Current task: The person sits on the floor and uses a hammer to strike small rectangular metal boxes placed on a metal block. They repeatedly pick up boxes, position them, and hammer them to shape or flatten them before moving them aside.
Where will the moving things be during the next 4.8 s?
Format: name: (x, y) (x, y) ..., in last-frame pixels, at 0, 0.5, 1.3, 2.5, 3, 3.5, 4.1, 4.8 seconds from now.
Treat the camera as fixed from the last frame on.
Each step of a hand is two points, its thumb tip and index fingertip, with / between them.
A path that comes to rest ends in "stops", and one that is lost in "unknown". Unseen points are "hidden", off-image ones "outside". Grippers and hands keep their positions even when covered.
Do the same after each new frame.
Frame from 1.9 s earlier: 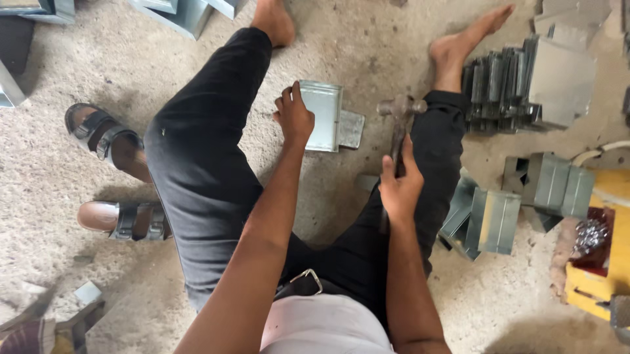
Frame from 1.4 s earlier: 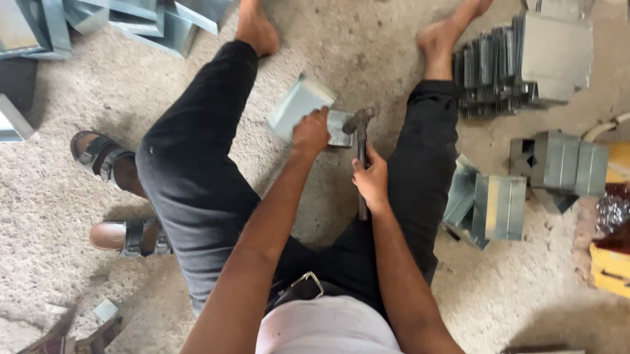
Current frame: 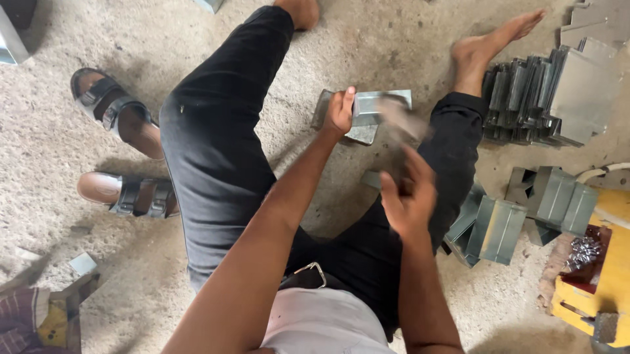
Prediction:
ball-peen hammer: (406, 152) (391, 145) (402, 146) (395, 150) (407, 160) (403, 150) (424, 152) (394, 130)
shallow sheet-metal box: (379, 108) (381, 108) (340, 124) (318, 125) (337, 112) (337, 112) (354, 105) (377, 107)
left hand: (351, 87)/(351, 103) (354, 90)/(355, 105) (340, 104)/(350, 82) (338, 110)/(348, 106) (353, 113)/(364, 101) (354, 110)/(356, 104) (355, 104)/(361, 93) (358, 117)/(356, 101)
right hand: (383, 173)/(404, 152) (383, 167)/(400, 139) (390, 154)/(413, 137) (383, 160)/(402, 142) (399, 162)/(420, 144) (396, 154)/(414, 130) (415, 162)/(437, 137) (383, 155)/(401, 128)

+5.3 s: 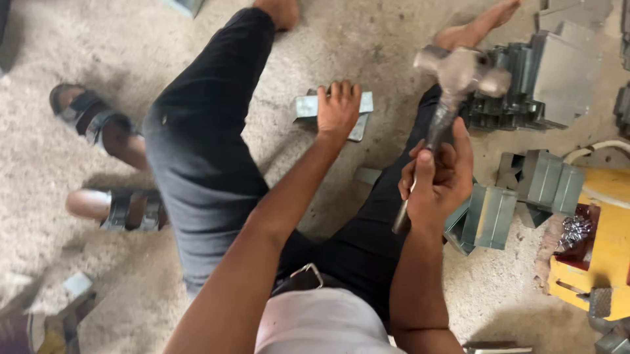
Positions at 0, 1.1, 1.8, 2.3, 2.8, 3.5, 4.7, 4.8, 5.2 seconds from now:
ball-peen hammer: (439, 123) (378, 143) (388, 151) (438, 171) (407, 138) (387, 126) (389, 163) (392, 164) (395, 155)
shallow sheet-metal box: (334, 106) (328, 95) (333, 106) (369, 103) (365, 94) (371, 94) (327, 108) (332, 116) (328, 97)
left hand: (352, 97)/(351, 92) (343, 96)/(336, 88) (361, 89)/(342, 99) (339, 87)/(337, 90) (341, 82)/(342, 86) (343, 80)/(342, 76) (355, 97)/(340, 104) (357, 98)/(342, 105) (352, 122)/(341, 119)
right hand: (424, 154)/(453, 125) (374, 143)/(382, 127) (376, 156)/(391, 132) (422, 197)/(455, 172) (391, 169)/(408, 144) (382, 144)/(391, 118) (381, 164)/(397, 147) (382, 166)/(400, 148) (386, 162)/(410, 146)

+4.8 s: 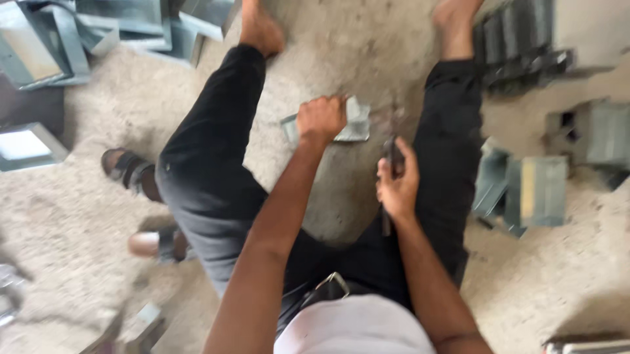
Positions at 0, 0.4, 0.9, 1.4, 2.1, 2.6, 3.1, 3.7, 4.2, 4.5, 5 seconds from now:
ball-peen hammer: (390, 157) (389, 146) (393, 150) (390, 155) (356, 141) (336, 120) (341, 122) (325, 142) (331, 126) (328, 122) (328, 143)
shallow sheet-metal box: (320, 120) (316, 103) (323, 105) (315, 97) (331, 84) (332, 74) (333, 72) (330, 84) (330, 74) (325, 71) (333, 71)
left hand: (348, 97)/(337, 106) (351, 120)/(339, 119) (252, 66)/(260, 71) (297, 84)/(297, 56) (352, 58)/(351, 62) (351, 57)/(350, 62) (352, 56)/(350, 59) (351, 62)/(350, 61) (355, 67)/(349, 56) (353, 63)/(346, 48) (352, 82)/(351, 53)
right hand: (379, 160)/(396, 139) (381, 156)/(406, 136) (385, 155)/(407, 136) (375, 160)/(398, 139) (351, 151)/(365, 129) (342, 132)/(347, 114) (344, 132)/(348, 118) (329, 145)/(330, 131) (336, 135)/(341, 119) (334, 126)/(335, 114) (333, 139)/(334, 131)

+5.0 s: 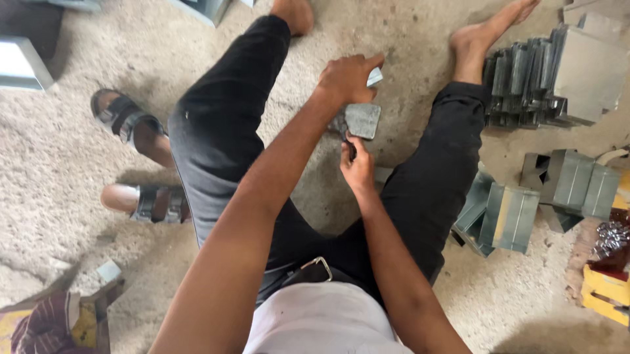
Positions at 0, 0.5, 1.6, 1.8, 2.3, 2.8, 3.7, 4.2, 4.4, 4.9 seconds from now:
ball-peen hammer: (348, 146) (368, 146) (388, 173) (388, 173) (388, 173) (373, 158) (381, 133) (404, 147) (449, 152) (395, 145)
shallow sheet-metal box: (362, 79) (347, 74) hidden hidden hidden hidden hidden hidden hidden hidden
shallow sheet-metal box: (510, 217) (510, 217) (510, 217) (509, 218) (448, 139) (310, 123) (315, 136) (323, 111) (324, 113) (325, 120)
left hand: (376, 93)/(379, 66) (351, 74)/(352, 49) (255, 51)/(255, 48) (274, 61)/(276, 61) (320, 101)/(332, 113) (299, 113)/(296, 103) (322, 121)/(335, 108) (339, 109)/(352, 95) (340, 112)/(341, 98) (342, 112)/(341, 109)
right hand: (345, 143)/(348, 137) (362, 153)/(374, 146) (472, 183)/(486, 177) (491, 205)/(531, 210) (457, 170)/(457, 166) (363, 167)/(371, 141) (371, 147)/(390, 121) (384, 153)/(412, 134) (418, 166)/(463, 146) (381, 153)/(405, 126)

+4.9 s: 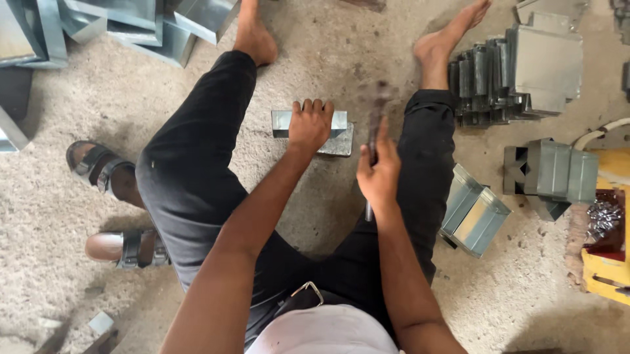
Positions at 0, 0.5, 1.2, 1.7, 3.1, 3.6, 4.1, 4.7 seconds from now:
ball-peen hammer: (375, 138) (369, 149) (338, 137) (364, 153) (361, 139) (361, 155) (403, 149) (342, 146)
shallow sheet-metal box: (309, 123) (339, 103) (346, 108) (306, 123) (306, 122) (299, 117) (336, 103) (338, 103)
left hand: (325, 114)/(324, 111) (322, 117)/(320, 99) (326, 120)/(317, 97) (327, 131)/(323, 111) (290, 109)/(292, 90) (327, 116)/(331, 106) (311, 111)/(315, 102) (312, 107)/(322, 102)
right hand: (365, 148)/(384, 119) (367, 166)/(389, 134) (343, 146)/(346, 113) (358, 158)/(371, 139) (355, 149)/(367, 132) (352, 155)/(365, 138) (386, 178)/(435, 157) (343, 156)/(349, 135)

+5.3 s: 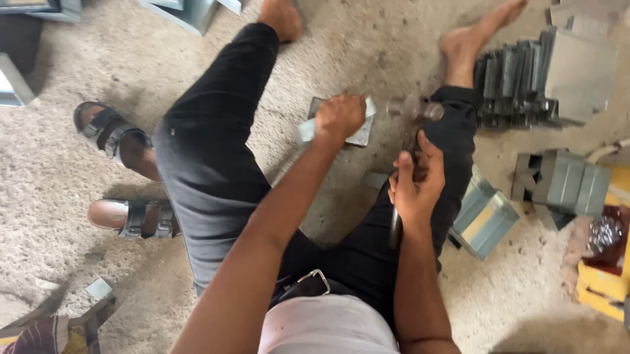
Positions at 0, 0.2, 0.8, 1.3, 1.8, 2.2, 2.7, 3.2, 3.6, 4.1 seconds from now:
ball-peen hammer: (408, 152) (404, 149) (401, 164) (400, 164) (384, 141) (468, 134) (410, 136) (409, 133) (384, 154) (405, 146)
shallow sheet-metal box: (337, 119) (336, 117) (330, 103) (329, 136) (327, 123) (335, 111) (336, 112) (334, 116) (334, 104) (368, 93)
left hand: (364, 96)/(352, 109) (364, 98)/(352, 109) (345, 109)/(353, 89) (334, 112)/(347, 100) (338, 106)/(353, 96) (351, 108)/(352, 101) (352, 107)/(352, 102) (351, 105)/(350, 99) (342, 107)/(346, 80) (339, 104)/(339, 82)
right hand: (402, 154)/(415, 136) (394, 147)/(405, 131) (396, 158)/(403, 144) (393, 158)/(406, 140) (377, 140)/(388, 126) (451, 149)/(467, 139) (402, 129)/(415, 111) (401, 131)/(411, 115) (377, 144)/(384, 132) (401, 144)/(418, 126)

